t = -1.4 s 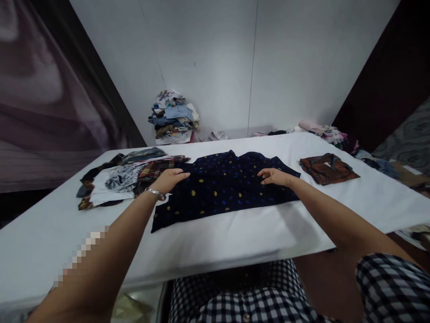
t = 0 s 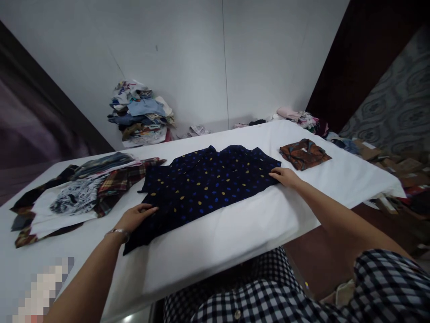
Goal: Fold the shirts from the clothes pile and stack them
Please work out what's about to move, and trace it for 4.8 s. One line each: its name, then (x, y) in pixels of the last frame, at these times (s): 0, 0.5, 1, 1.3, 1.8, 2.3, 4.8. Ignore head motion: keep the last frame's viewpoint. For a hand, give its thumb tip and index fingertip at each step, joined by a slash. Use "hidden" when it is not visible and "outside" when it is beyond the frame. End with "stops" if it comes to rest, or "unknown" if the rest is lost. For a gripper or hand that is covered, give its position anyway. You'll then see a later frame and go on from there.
navy polka-dot shirt: (210, 184) (211, 184) (217, 182) (221, 183) (220, 185) (222, 183) (212, 192)
left hand: (157, 208)/(153, 209) (145, 211)/(136, 213) unknown
right hand: (269, 174)/(269, 174) (277, 175)/(278, 171) (277, 174)/(278, 171) (284, 179)/(286, 175) (235, 199)/(229, 187) (232, 204)/(227, 192) (226, 153)/(226, 153)

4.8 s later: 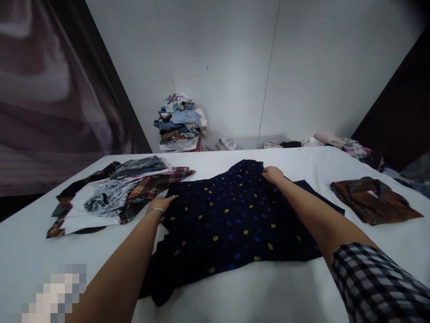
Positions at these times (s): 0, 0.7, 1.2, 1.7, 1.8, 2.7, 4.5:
navy polka-dot shirt: (241, 220) (244, 220) (257, 208) (261, 212) (256, 214) (249, 215) (241, 216)
left hand: (174, 195)/(169, 201) (171, 199)/(169, 200) (170, 204)/(167, 213) (168, 222)/(164, 220) (153, 226)/(152, 222) (211, 193)/(211, 194) (198, 184)/(199, 182)
right hand: (263, 175)/(262, 175) (264, 172)/(263, 169) (247, 226)/(239, 214) (237, 289)/(227, 258) (242, 282)/(231, 252) unknown

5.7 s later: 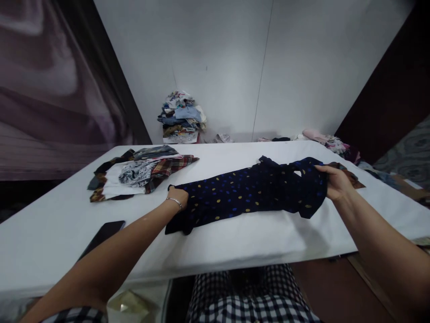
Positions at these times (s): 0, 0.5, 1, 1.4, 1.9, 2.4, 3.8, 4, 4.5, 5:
navy polka-dot shirt: (249, 191) (238, 191) (242, 190) (241, 191) (243, 190) (241, 190) (239, 192) (241, 194) (251, 193) (250, 192)
left hand: (182, 201)/(183, 202) (257, 193)/(254, 189) (235, 175)/(236, 174) (231, 171)/(231, 172) (226, 169)/(223, 170) (202, 164)/(203, 165) (203, 174)/(199, 180) (202, 184)/(196, 188) (205, 195)/(203, 194) (199, 180)/(195, 184)
right hand: (311, 169)/(310, 166) (265, 173)/(261, 174) (272, 162)/(268, 160) (255, 156)/(253, 155) (262, 162)/(261, 162) (278, 155)/(279, 157) (283, 161)/(284, 164) (276, 162)/(281, 165) stops

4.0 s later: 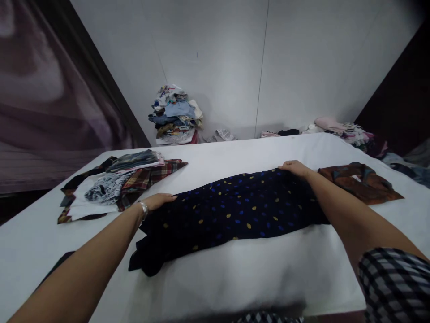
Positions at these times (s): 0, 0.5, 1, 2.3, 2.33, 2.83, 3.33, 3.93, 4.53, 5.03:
navy polka-dot shirt: (232, 212) (245, 209) (244, 209) (225, 212) (224, 211) (223, 211) (221, 214) (231, 208) (241, 212) (229, 210)
left hand: (181, 201)/(176, 204) (187, 213)/(186, 210) (177, 196)/(173, 201) (171, 203)/(163, 207) (171, 202)/(164, 205) (194, 219)/(194, 214) (188, 217)/(189, 220) (184, 247)/(184, 236) (155, 259)/(164, 245) (145, 263)/(157, 246)
right hand: (277, 167)/(284, 170) (277, 165)/(282, 168) (280, 166)/(285, 168) (306, 184)/(304, 182) (307, 185)/(304, 182) (284, 171)/(286, 176) unknown

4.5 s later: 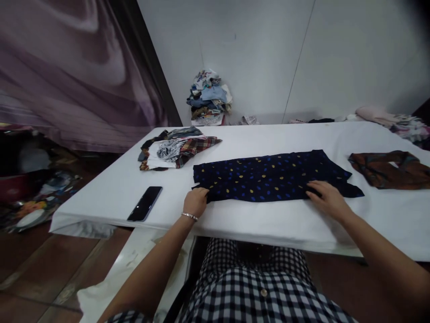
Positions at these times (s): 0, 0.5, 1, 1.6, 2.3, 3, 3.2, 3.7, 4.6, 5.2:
navy polka-dot shirt: (269, 178) (267, 179) (270, 176) (270, 168) (275, 166) (275, 167) (276, 167) (267, 168) stops
left hand: (206, 196)/(210, 190) (199, 198)/(205, 191) (224, 192)/(224, 193) (222, 187)/(222, 190) (224, 184)/(222, 179) (231, 189)/(234, 188) (232, 194)/(233, 187) (227, 195)/(226, 188) (209, 165)/(206, 162) (223, 168)/(216, 162)
right hand: (310, 192)/(307, 185) (338, 200)/(332, 191) (335, 184)/(331, 183) (326, 174)/(323, 176) (346, 177)/(344, 174) (345, 179)/(336, 173) (341, 180)/(337, 168) (302, 188)/(303, 176) (258, 189)/(257, 178) (274, 163)/(277, 156)

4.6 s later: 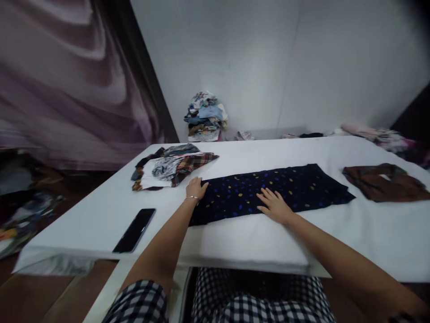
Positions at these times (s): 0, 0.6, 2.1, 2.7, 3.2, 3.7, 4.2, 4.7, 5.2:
navy polka-dot shirt: (265, 191) (265, 191) (260, 184) (260, 181) (258, 182) (264, 179) (259, 182) (255, 181) (255, 181)
left hand: (206, 183)/(202, 180) (220, 185)/(213, 179) (219, 184)/(210, 179) (218, 184)/(210, 179) (218, 184)/(210, 179) (217, 183)/(211, 180) (206, 179)/(207, 181) stops
right hand: (257, 207)/(256, 195) (272, 179)/(274, 171) (314, 169)/(311, 169) (304, 169)/(308, 166) (315, 167)/(312, 166) (296, 167)/(294, 166) (293, 165)/(290, 166) (288, 165)/(288, 163) (287, 167)/(294, 164)

